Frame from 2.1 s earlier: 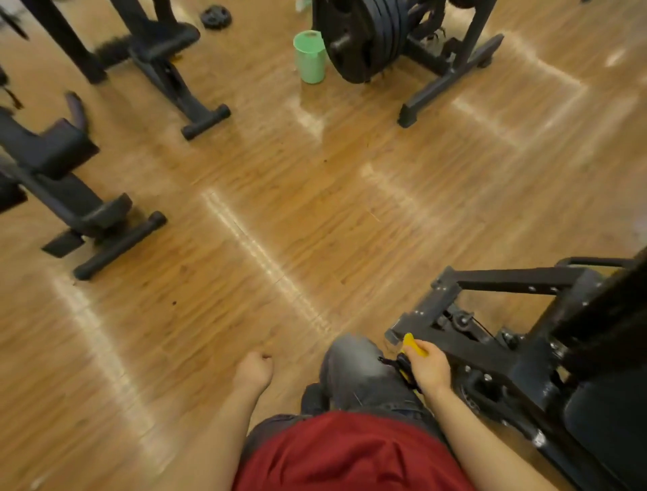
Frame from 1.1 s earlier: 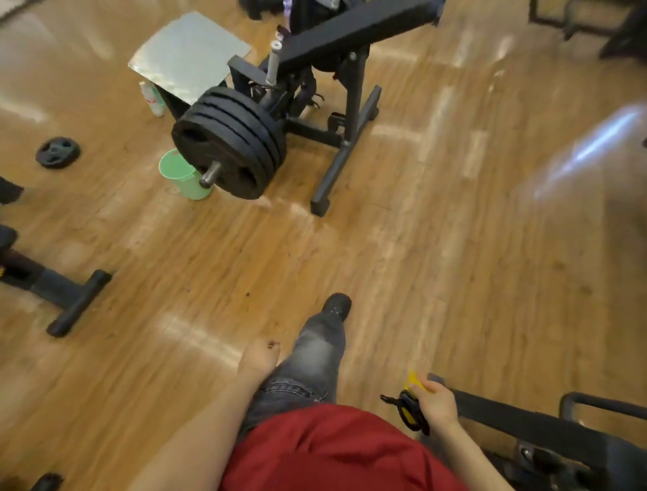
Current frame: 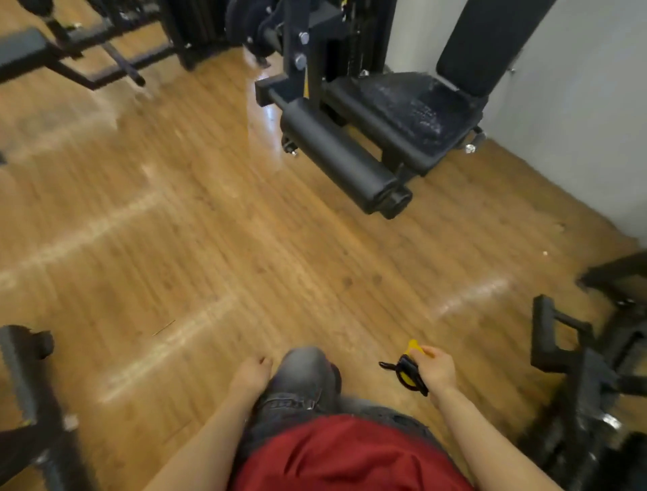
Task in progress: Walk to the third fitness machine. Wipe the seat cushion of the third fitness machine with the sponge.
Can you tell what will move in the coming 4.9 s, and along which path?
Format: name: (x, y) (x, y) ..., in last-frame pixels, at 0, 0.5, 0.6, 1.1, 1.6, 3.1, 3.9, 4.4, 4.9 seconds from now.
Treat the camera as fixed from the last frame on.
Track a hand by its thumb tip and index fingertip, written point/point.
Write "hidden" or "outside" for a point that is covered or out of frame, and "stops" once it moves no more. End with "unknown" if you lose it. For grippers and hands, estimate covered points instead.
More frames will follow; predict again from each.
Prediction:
yellow sponge with black backing and strap: (411, 363) (448, 239) (457, 205) (447, 92) (404, 88) (356, 86) (349, 86) (338, 81) (348, 95)
left hand: (267, 360)/(269, 370) (341, 189)/(341, 199) (350, 153)/(350, 161) (394, 103)/(383, 108) (410, 106)/(398, 113) (361, 88)/(351, 78) (357, 86)/(344, 80) (344, 79)/(331, 77) (355, 91)/(339, 90)
right hand: (409, 346)/(410, 352) (444, 229)/(446, 235) (453, 195)/(454, 201) (444, 87)/(442, 91) (402, 85)/(397, 87) (383, 95)/(381, 88) stops

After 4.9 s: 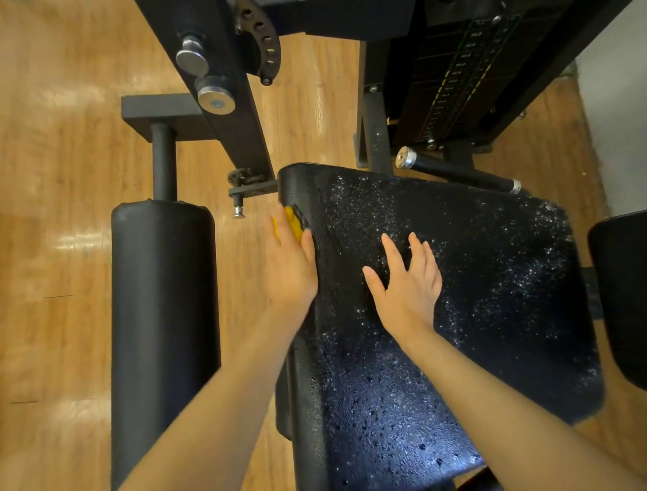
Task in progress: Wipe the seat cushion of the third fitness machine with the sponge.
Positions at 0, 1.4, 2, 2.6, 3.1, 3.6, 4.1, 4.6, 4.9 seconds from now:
yellow sponge with black backing and strap: (289, 226) (337, 177) (351, 185) (353, 194) (354, 184) (373, 195) (385, 195) (382, 199) (387, 205)
left hand: (306, 227)/(281, 203) (345, 194)/(341, 163) (353, 208)/(356, 174) (357, 218)/(361, 184) (363, 199)/(359, 168) (380, 214)/(380, 180) (388, 213)/(393, 181) (380, 221)/(388, 190) (387, 233)/(396, 200)
right hand: (370, 266)/(387, 236) (371, 266)/(388, 233) (370, 266)/(389, 232) (376, 268)/(392, 233) (425, 268)/(440, 242) (419, 268)/(438, 242) stops

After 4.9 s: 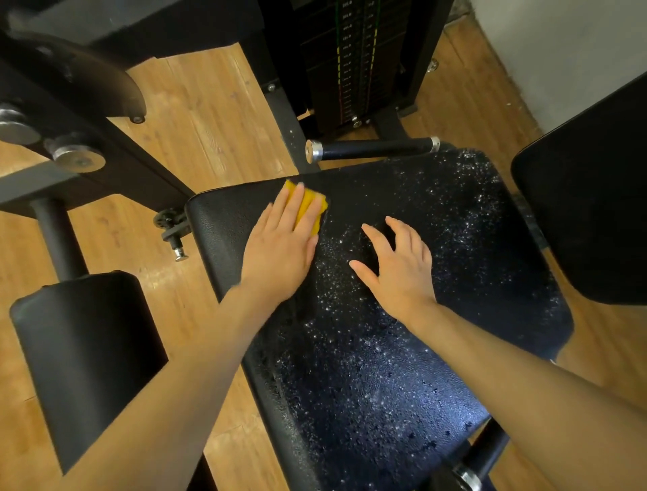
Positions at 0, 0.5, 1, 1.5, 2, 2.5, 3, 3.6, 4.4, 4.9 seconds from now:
yellow sponge with black backing and strap: (303, 208) (313, 197) (303, 200) (322, 223) (338, 272) (338, 282) (328, 264) (337, 282) (257, 306) (253, 326)
left hand: (312, 236)/(311, 199) (324, 221)/(317, 186) (316, 218)/(305, 184) (332, 241)/(328, 205) (346, 296)/(346, 258) (356, 307)/(343, 269) (351, 282)/(338, 249) (362, 297)/(345, 269) (286, 310)/(244, 300) (280, 327)/(238, 316)
right hand: (356, 258)/(368, 225) (356, 257)/(368, 223) (359, 256)/(369, 221) (382, 268)/(386, 237) (382, 266)/(386, 234) (383, 268)/(386, 236) (399, 275)/(389, 240) stops

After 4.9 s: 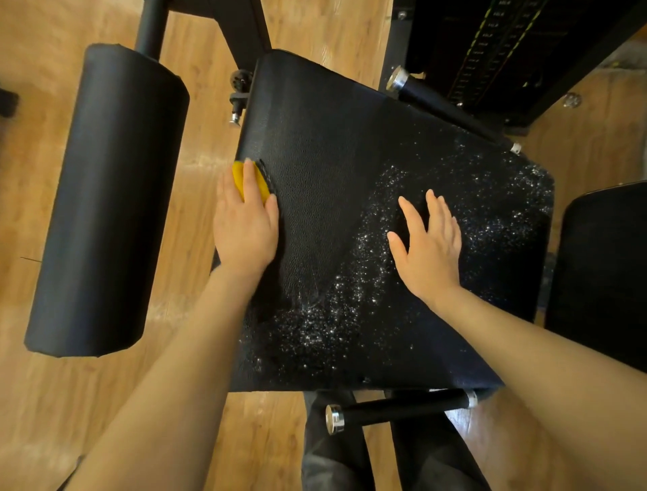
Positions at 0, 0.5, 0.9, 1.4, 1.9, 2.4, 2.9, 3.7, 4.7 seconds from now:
yellow sponge with black backing and strap: (251, 183) (243, 211) (282, 273) (325, 271) (344, 224) (325, 213) (284, 226) (339, 310) (217, 358)
left hand: (271, 199)/(245, 168) (267, 225)/(246, 193) (311, 293)/(293, 260) (346, 295)/(336, 257) (365, 250)/(356, 213) (346, 233)/(336, 195) (306, 248)/(291, 212) (342, 339)/(354, 301) (239, 380)/(230, 343)
right hand: (394, 233)/(406, 199) (394, 233)/(406, 199) (394, 233)/(406, 199) (394, 234)/(405, 199) (397, 234)/(407, 197) (403, 283)/(415, 246) (404, 284)/(413, 249) (400, 308)/(410, 276) (391, 314)/(405, 281)

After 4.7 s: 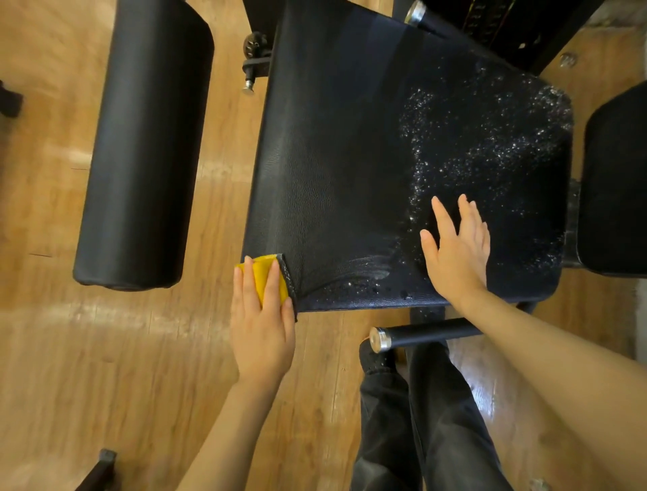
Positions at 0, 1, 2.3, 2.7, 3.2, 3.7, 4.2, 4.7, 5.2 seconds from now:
yellow sponge with black backing and strap: (263, 280) (300, 260) (348, 265) (355, 264) (373, 232) (386, 197) (398, 200) (407, 263) (413, 151)
left hand: (286, 300)/(273, 268) (318, 285)/(312, 252) (366, 286)/(362, 251) (368, 290)/(365, 255) (387, 260)/(386, 224) (401, 222)/(399, 189) (415, 222)/(413, 188) (397, 293)/(424, 254) (414, 176)/(424, 139)
right hand: (428, 231)/(439, 199) (427, 232)/(439, 199) (427, 231)/(439, 199) (428, 231)/(440, 199) (428, 232)/(440, 199) (437, 230)/(449, 196) (455, 232)/(466, 200) (460, 231)/(466, 202) (474, 201)/(477, 181)

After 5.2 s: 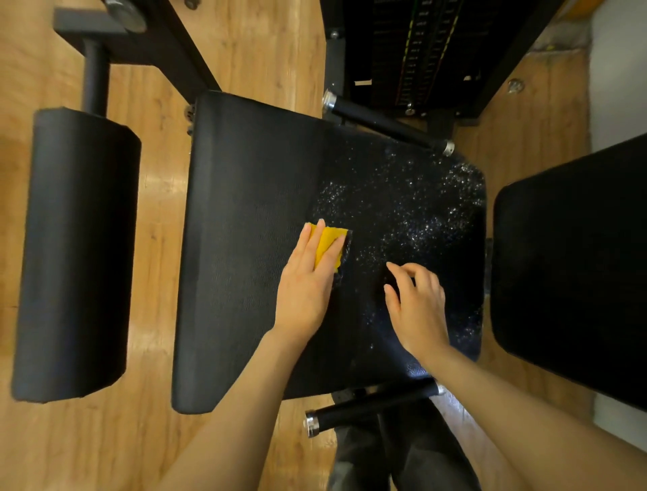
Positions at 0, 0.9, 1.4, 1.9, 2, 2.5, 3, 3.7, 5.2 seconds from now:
yellow sponge with black backing and strap: (326, 248) (322, 203) (324, 241) (348, 212) (343, 254) (330, 252) (325, 258) (331, 214) (352, 176)
left hand: (329, 271)/(334, 236) (266, 161)/(263, 132) stops
right hand: (389, 288)/(393, 265) (312, 222)/(312, 190) (299, 250)/(314, 230) (328, 220)/(343, 201) (321, 260)/(339, 241) (307, 258)/(324, 239) (303, 265)/(318, 245) (313, 225)/(323, 198) (332, 188)/(345, 167)

